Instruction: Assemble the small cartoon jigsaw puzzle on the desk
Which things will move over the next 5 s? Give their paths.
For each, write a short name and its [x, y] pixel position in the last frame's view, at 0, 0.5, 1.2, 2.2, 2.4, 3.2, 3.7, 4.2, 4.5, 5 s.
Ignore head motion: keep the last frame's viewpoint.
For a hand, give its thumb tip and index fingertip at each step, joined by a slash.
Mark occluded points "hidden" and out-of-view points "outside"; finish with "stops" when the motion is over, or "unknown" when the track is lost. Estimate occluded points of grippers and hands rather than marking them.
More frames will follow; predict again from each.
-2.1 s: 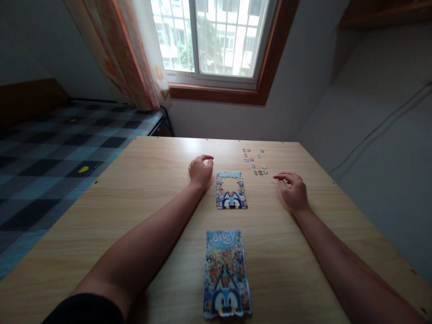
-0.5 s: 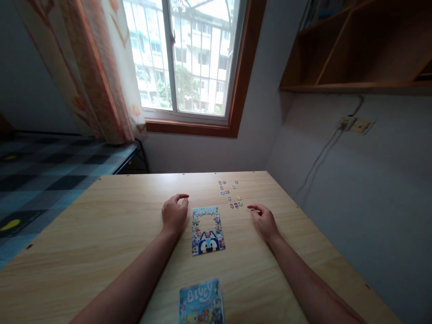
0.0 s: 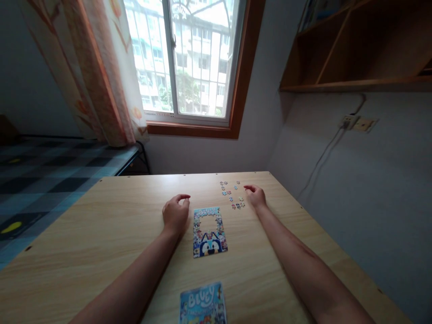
light blue jigsaw piece: [236, 188] [236, 188] [234, 187] [209, 203] [209, 204] [210, 206] [205, 219] [204, 221] [203, 220] hidden
left hand: [187, 199]/[190, 197] [187, 200]/[190, 198] [187, 200]/[191, 198] [207, 205]/[207, 204] [207, 204]/[207, 205] [202, 202]/[204, 198] [200, 207]/[195, 201] [200, 209]/[195, 202] [200, 209]/[195, 202] [202, 214]/[197, 202]
right hand: [247, 190]/[244, 187] [238, 188]/[236, 184] [236, 185]/[238, 186] [210, 203]/[213, 202] [211, 204]/[214, 203] [213, 208]/[211, 208] [207, 219]/[204, 220] [206, 221]/[203, 223] [205, 220]/[202, 222] [218, 202]/[213, 202]

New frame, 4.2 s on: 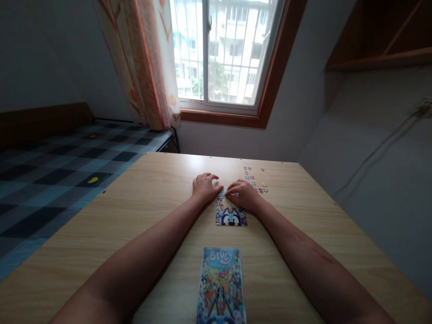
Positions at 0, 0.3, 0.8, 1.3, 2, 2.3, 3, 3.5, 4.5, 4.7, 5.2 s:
blue patterned jigsaw piece: [246, 177] [246, 177] [246, 177] [246, 177] hidden hidden [247, 186] [247, 189] [235, 186] [234, 187] [231, 187]
left hand: [222, 186]/[218, 179] [222, 185]/[218, 179] [223, 190]/[219, 180] [221, 180]/[218, 175] [216, 174]/[215, 173] [217, 175]/[216, 174] [217, 175]/[217, 175] [217, 175]/[217, 175] [231, 188]/[234, 185] [231, 188]/[234, 186] [229, 188]/[230, 185]
right hand: [227, 196]/[224, 198] [226, 195]/[224, 196] [240, 181]/[235, 180] [251, 179]/[249, 174] [245, 184]/[246, 184] [244, 187]/[247, 186] [247, 188]/[249, 187] [248, 192]/[248, 188] [234, 189]/[237, 183] [233, 190]/[238, 186] [233, 188]/[230, 190]

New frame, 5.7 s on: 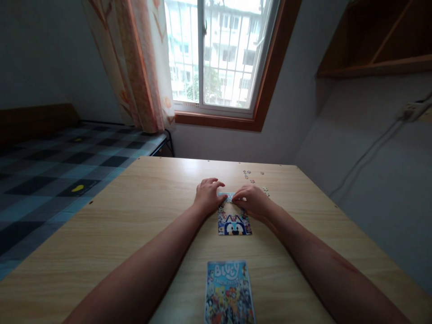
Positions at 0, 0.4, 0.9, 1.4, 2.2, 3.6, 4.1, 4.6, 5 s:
blue patterned jigsaw piece: hidden hidden [254, 187] [253, 187] [243, 182] [238, 193] [237, 201] hidden hidden
left hand: [225, 196]/[224, 187] [225, 195]/[225, 187] [230, 194]/[225, 184] [225, 185]/[222, 182] [230, 188]/[230, 185] [229, 191]/[231, 189] [229, 196]/[229, 187] [225, 187]/[226, 184] [213, 178]/[215, 178]
right hand: [234, 202]/[231, 204] [232, 202]/[230, 204] [262, 176]/[259, 177] [254, 186]/[254, 186] [242, 182]/[243, 177] [240, 195]/[237, 197] [240, 202]/[237, 204] [247, 186]/[243, 185] [280, 181]/[277, 175]

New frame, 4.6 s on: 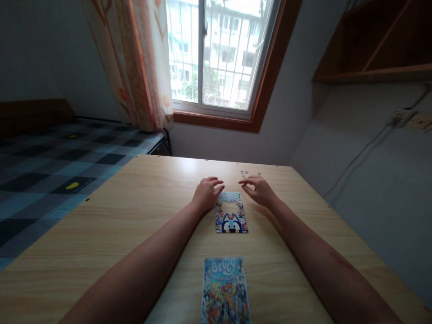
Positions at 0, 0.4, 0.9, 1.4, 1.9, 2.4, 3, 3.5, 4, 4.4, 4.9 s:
yellowish jigsaw piece: hidden [264, 189] [264, 189] [264, 189] [264, 189] [264, 189] [266, 190] [267, 191] [227, 193] [223, 200] [224, 202]
left hand: [222, 187]/[223, 183] [211, 177]/[212, 177] [210, 177]/[210, 178] [212, 177]/[209, 180] [201, 181]/[194, 175] [196, 185]/[191, 178] [196, 185]/[193, 182] [200, 187]/[201, 180] [212, 200]/[219, 203] [215, 202]/[222, 205] [217, 205]/[226, 203]
right hand: [244, 186]/[240, 184] [276, 181]/[273, 175] [269, 183]/[265, 177] [269, 188]/[264, 182] [269, 190]/[266, 182] [268, 191]/[265, 188] [267, 191]/[263, 187] [267, 190]/[266, 188] [230, 194]/[227, 191] [227, 200]/[223, 198] [238, 195]/[235, 195]

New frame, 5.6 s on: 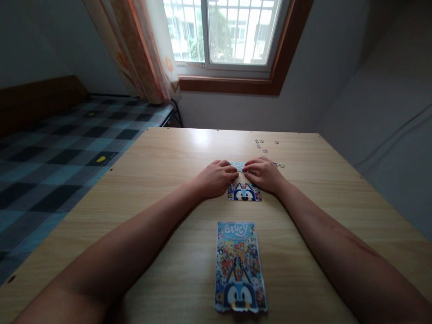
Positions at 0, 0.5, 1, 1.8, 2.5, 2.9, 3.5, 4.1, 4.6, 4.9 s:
multicolored jigsaw piece: [269, 164] [269, 164] [269, 164] [269, 164] [269, 164] [269, 164] [270, 165] [239, 171] stops
left hand: [233, 182]/[241, 179] [233, 177]/[241, 177] [229, 176]/[239, 174] [223, 172]/[234, 167] [225, 173]/[234, 172] stops
right hand: [245, 174]/[242, 173] [243, 173]/[240, 171] [297, 149]/[293, 146] [265, 162]/[265, 160] [268, 157]/[262, 154] [276, 165]/[273, 164] [275, 169]/[271, 169] [241, 169]/[238, 169] stops

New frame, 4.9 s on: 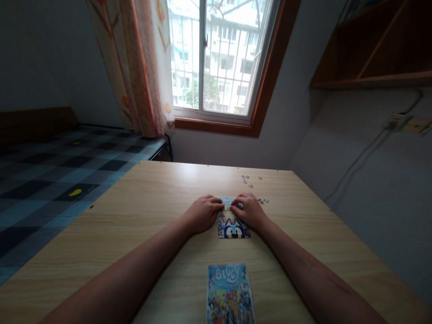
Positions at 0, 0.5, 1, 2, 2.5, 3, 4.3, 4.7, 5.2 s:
left hand: [219, 211]/[227, 211] [218, 211]/[226, 210] [226, 217]/[233, 208] [229, 218]/[233, 206] [228, 216]/[232, 204] [230, 217]/[232, 204] [231, 219]/[234, 208] [230, 218]/[233, 203] [228, 217]/[232, 204]
right hand: [231, 207]/[231, 208] [258, 186]/[254, 186] [279, 190]/[273, 186] [277, 193]/[272, 188] [275, 192]/[269, 188] [276, 193]/[270, 189] [276, 193]/[271, 190] [275, 193]/[270, 189] [273, 192]/[268, 188]

